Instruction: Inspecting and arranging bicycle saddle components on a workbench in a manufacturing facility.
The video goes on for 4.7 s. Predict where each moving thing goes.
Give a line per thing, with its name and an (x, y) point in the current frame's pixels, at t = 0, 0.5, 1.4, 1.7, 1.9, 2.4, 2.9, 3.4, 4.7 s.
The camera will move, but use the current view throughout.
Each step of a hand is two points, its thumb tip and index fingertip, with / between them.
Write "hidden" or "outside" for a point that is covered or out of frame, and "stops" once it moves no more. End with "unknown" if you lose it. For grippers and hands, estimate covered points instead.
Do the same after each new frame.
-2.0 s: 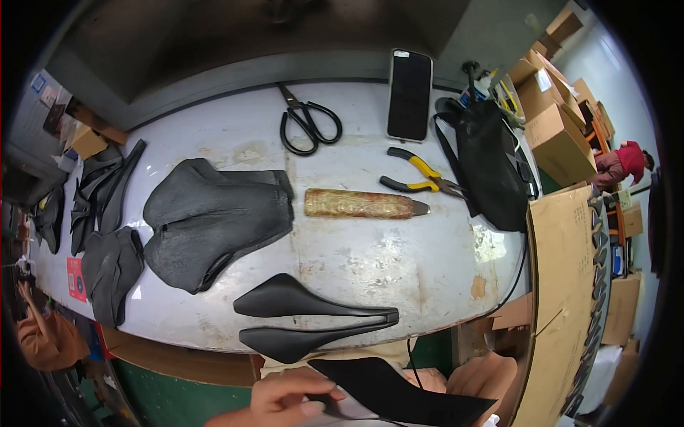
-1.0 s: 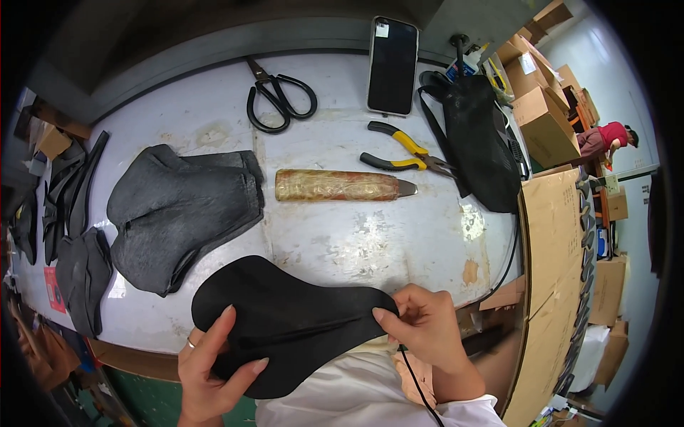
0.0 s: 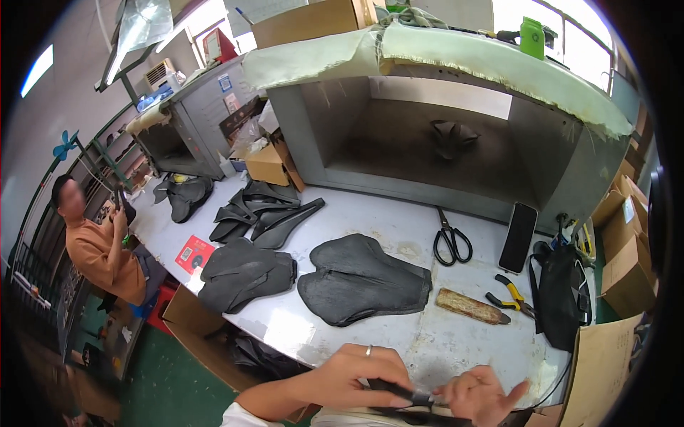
black slotted saddle shell: (401, 399) (439, 405) outside outside outside outside outside (484, 426) (499, 403)
dark gray forked saddle layer: (401, 395) (457, 397) (470, 418) (491, 416) (501, 414) (505, 414) (499, 416) (490, 406) (492, 398)
left hand: (399, 400)/(407, 386) outside/(412, 412) (404, 392)/(406, 389) (409, 402)/(412, 401) (418, 402)/(421, 402) (427, 413)/(430, 414) (422, 421)/(430, 418) (421, 426)/(424, 423) outside/(434, 418)
right hand: (523, 378)/(467, 370) (488, 397)/(476, 380) (473, 424)/(503, 402) (474, 398)/(484, 374) (480, 413)/(472, 398) outside/(445, 422) outside/(448, 423) outside/(445, 423) (471, 409)/(450, 412)

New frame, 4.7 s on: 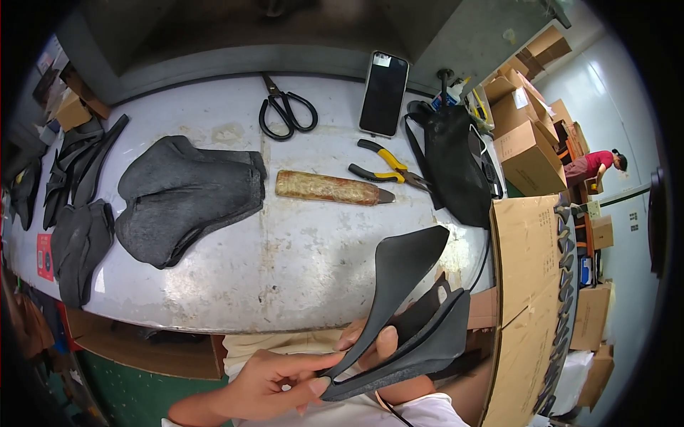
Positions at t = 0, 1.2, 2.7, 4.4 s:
black slotted saddle shell: (419, 318) (376, 343) (340, 393) (323, 301)
dark gray forked saddle layer: (406, 315) (365, 327) (336, 401) (334, 336)
left hand: (317, 385)/(335, 357) (328, 336)/(302, 273) (326, 386)/(353, 346) (306, 357)/(287, 290)
right hand: (381, 335)/(355, 339) (328, 364)/(326, 358) (345, 386)/(359, 369) (404, 348)/(379, 331)

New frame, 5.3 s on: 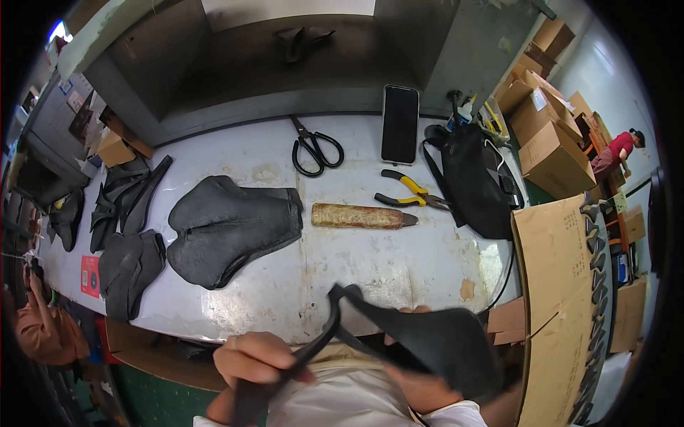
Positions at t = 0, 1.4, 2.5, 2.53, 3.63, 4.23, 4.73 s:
black slotted saddle shell: (369, 342) (372, 374) (372, 387) (372, 388) (370, 384) (375, 379) (372, 389)
dark gray forked saddle layer: (406, 336) (357, 384) (357, 393) (357, 393) (380, 369) (395, 359) (390, 355)
left hand: (254, 380)/(267, 368) (352, 385)/(374, 345) (356, 388)/(377, 358) (357, 387)/(378, 358) (349, 384)/(370, 349) (347, 392)/(361, 350) (349, 382)/(359, 343)
right hand: (420, 323)/(394, 339) (383, 368)/(363, 348) (378, 360)/(384, 354) (379, 361)/(385, 355) (364, 377)/(364, 363) (384, 381)/(379, 356) (371, 376)/(355, 359)

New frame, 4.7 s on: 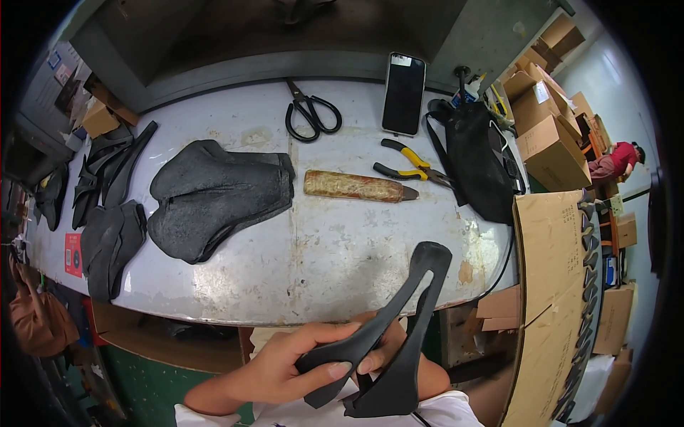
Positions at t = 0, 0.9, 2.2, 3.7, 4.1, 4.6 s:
black slotted saddle shell: (366, 379) (360, 319) (364, 293) (304, 256) (329, 273) (238, 297)
dark gray forked saddle layer: (385, 342) (365, 319) (362, 304) (305, 262) (320, 274) (245, 314)
left hand: (341, 372)/(352, 329) (328, 345)/(325, 291) (334, 352)/(327, 295) (295, 302)/(264, 255) (311, 323)/(272, 269) (245, 288)/(287, 256)
right hand: (364, 365)/(346, 344) (338, 375)/(325, 313) (339, 351)/(325, 319) (324, 420)/(319, 349) (374, 313)/(388, 285) (344, 385)/(346, 350)

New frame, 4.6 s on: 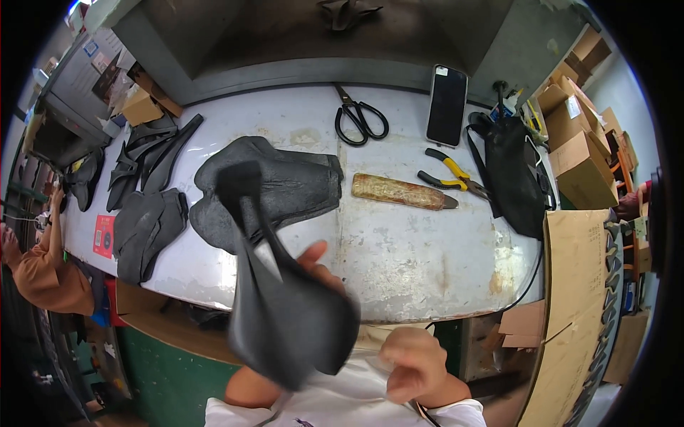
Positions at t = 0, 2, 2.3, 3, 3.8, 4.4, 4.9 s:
black slotted saddle shell: (283, 288) (344, 312) (360, 323) (357, 347) (313, 349) (337, 366) (329, 351)
dark gray forked saddle layer: (289, 304) (309, 348) (317, 359) (310, 360) (313, 349) (337, 366) (329, 351)
left hand: (292, 279)/(334, 253) (464, 361)/(484, 339) (435, 358)/(457, 334) (341, 363)/(370, 337) (281, 293)/(337, 270) (345, 333)/(346, 300) (334, 324)/(341, 308)
right hand: (376, 380)/(383, 346) (363, 325)/(374, 323) (366, 342)/(357, 342) (389, 330)/(364, 345) (354, 304)/(364, 311) (369, 304)/(374, 312) (374, 301)/(363, 310)

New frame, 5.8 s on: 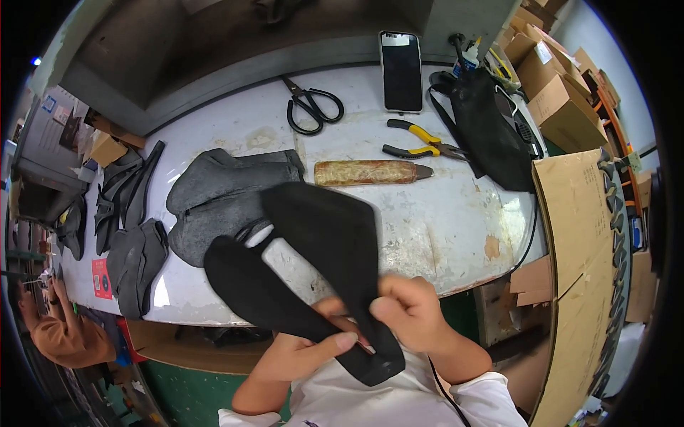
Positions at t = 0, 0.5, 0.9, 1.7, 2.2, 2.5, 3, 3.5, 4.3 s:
black slotted saddle shell: (305, 272) (253, 317) (258, 291) (349, 353) (355, 348) (369, 341) (206, 107) (188, 55) (143, 27)
dark gray forked saddle layer: (305, 272) (253, 317) (258, 291) (349, 353) (355, 348) (369, 341) (206, 107) (188, 55) (143, 27)
black layered saddle piece: (278, 9) (278, 9) (278, 9) (278, 9) (278, 9) (278, 9) (278, 9) (278, 9) (314, 226)
left hand: (351, 340)/(360, 302) (327, 341)/(326, 308) (305, 339)/(297, 286) (339, 301)/(334, 305) (349, 298)/(354, 299) (355, 287)/(364, 292) (167, 106)/(154, 91) (254, 42)/(245, 35) (303, 199)/(280, 162)
right hand: (371, 307)/(369, 300) (349, 327)/(364, 310) (374, 338)/(383, 286) (361, 299)/(367, 264) (368, 304)/(379, 313) (375, 280)/(380, 303) (465, 260)/(442, 270) (442, 279)/(426, 275) (451, 257)/(440, 271)

